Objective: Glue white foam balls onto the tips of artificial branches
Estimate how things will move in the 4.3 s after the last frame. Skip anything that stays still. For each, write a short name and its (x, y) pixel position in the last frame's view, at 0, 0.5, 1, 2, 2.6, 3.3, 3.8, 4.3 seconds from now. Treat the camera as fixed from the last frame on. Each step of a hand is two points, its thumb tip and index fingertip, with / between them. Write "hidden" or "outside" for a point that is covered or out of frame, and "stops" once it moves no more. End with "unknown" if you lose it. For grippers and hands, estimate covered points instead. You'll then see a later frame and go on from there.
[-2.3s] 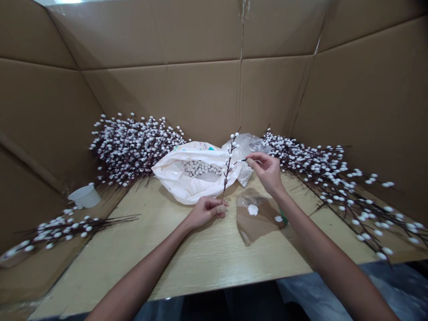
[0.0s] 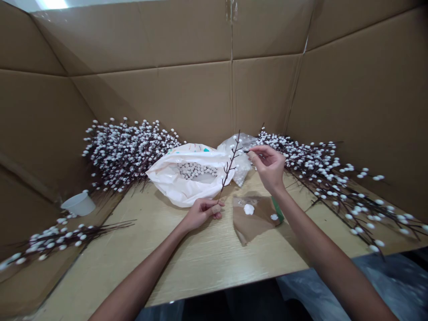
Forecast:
thin dark glue applicator stick: (247, 151) (236, 160) (238, 157) (238, 159) (238, 159) (247, 152) (253, 148) (250, 149)
right hand: (250, 154)/(250, 152) (240, 164)/(235, 162) (241, 162)/(237, 159) (241, 163)/(238, 161) (240, 162)/(238, 161) (250, 154)/(251, 151) (254, 148)/(255, 148) (252, 149)/(253, 150)

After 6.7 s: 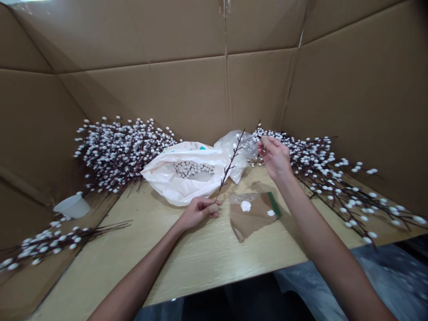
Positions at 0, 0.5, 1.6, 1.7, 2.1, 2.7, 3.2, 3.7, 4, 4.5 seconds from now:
brown branch with white foam balls: (230, 164) (238, 162) stops
right hand: (260, 138)/(263, 138) (268, 134)/(269, 133) (266, 135)/(267, 135) stops

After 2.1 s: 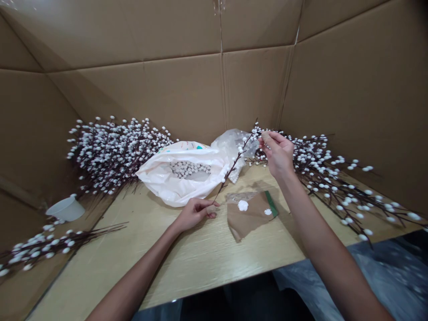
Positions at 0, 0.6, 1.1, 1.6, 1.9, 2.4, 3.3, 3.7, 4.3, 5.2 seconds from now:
brown branch with white foam balls: (235, 161) (235, 161) (235, 161) (235, 162) (235, 162) (235, 162) (226, 161) (227, 161) (225, 161) (223, 161)
thin dark glue applicator stick: (261, 134) (260, 134) (262, 134) (259, 135) (260, 134) (259, 135) (251, 141) (247, 145) (245, 147) (268, 204)
right hand: (262, 133)/(264, 134) (262, 134)/(263, 134) (264, 133)/(266, 133) (261, 134)/(263, 134) (262, 133)/(265, 133) (260, 134)/(262, 134) (254, 141)/(256, 141) (249, 145)/(251, 145) (247, 147)/(248, 148) (274, 205)/(272, 205)

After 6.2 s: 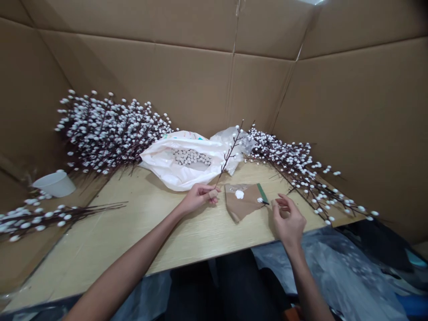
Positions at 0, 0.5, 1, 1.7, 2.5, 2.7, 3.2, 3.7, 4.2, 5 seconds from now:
brown branch with white foam balls: (229, 155) (222, 151) (209, 144) (203, 66) (250, 36) (247, 33) (241, 16) (225, 4) (202, 23) (193, 32)
left hand: (220, 193)/(221, 193) (219, 193)/(222, 191) (216, 188)/(215, 197) (192, 176)/(195, 171) unknown
right hand: (276, 203)/(278, 195) (227, 179)/(224, 177) (206, 168)/(208, 172) (205, 111)/(205, 116) (247, 89)/(242, 94) (246, 90)/(242, 95) (246, 90)/(243, 100) (241, 95)/(234, 95) (229, 102)/(222, 101) (227, 107)/(220, 103)

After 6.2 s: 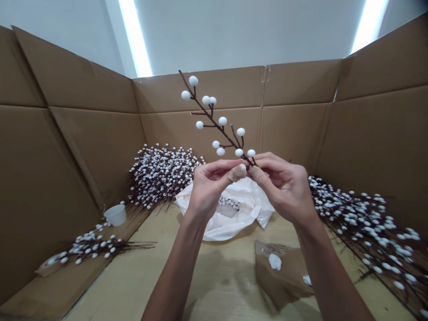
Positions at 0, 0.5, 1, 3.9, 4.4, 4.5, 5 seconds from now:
brown branch with white foam balls: (218, 126) (217, 123) (194, 149) (210, 153) (213, 155) (215, 157) (211, 162)
white foam ball: (242, 168) (231, 167) (213, 177) hidden hidden hidden hidden
left hand: (245, 170)/(243, 165) (224, 168)/(223, 151) (209, 155)/(209, 159) (224, 172)/(223, 174) (229, 177)/(226, 178) (231, 178)/(227, 180) (225, 173)/(223, 174)
right hand: (250, 171)/(241, 171) (240, 172)/(233, 171) (223, 187)/(218, 185) unknown

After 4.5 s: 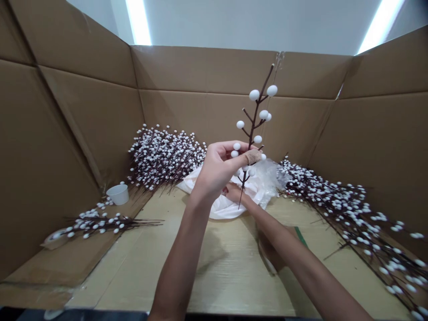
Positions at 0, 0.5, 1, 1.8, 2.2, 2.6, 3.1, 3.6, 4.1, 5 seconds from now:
brown branch with white foam balls: (251, 135) (245, 140) (257, 146) (268, 149) (266, 151) (267, 149) (271, 146) (276, 149) (280, 152) (277, 164)
white foam ball: hidden hidden (290, 148) (283, 154) (279, 156) (277, 156) (285, 153) hidden hidden hidden
left hand: (266, 156)/(261, 158) (258, 151)/(255, 152) (270, 160)/(262, 159) (281, 167)/(271, 167) (281, 167)/(270, 169) (286, 162)/(272, 168) (286, 166)/(274, 160) (276, 164)/(272, 164) (279, 165)/(276, 163) (230, 190)/(233, 191)

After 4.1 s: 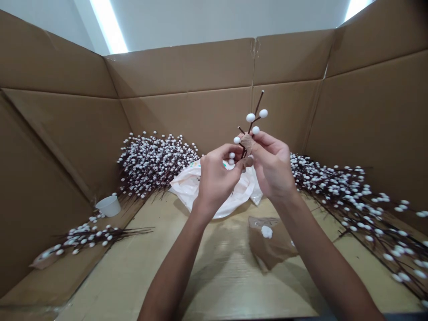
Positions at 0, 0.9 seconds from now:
brown branch with white foam balls: (245, 144) (243, 158)
left hand: (249, 159)/(247, 157) (220, 190)/(225, 190)
right hand: (243, 138)/(242, 140) (232, 144)/(230, 150)

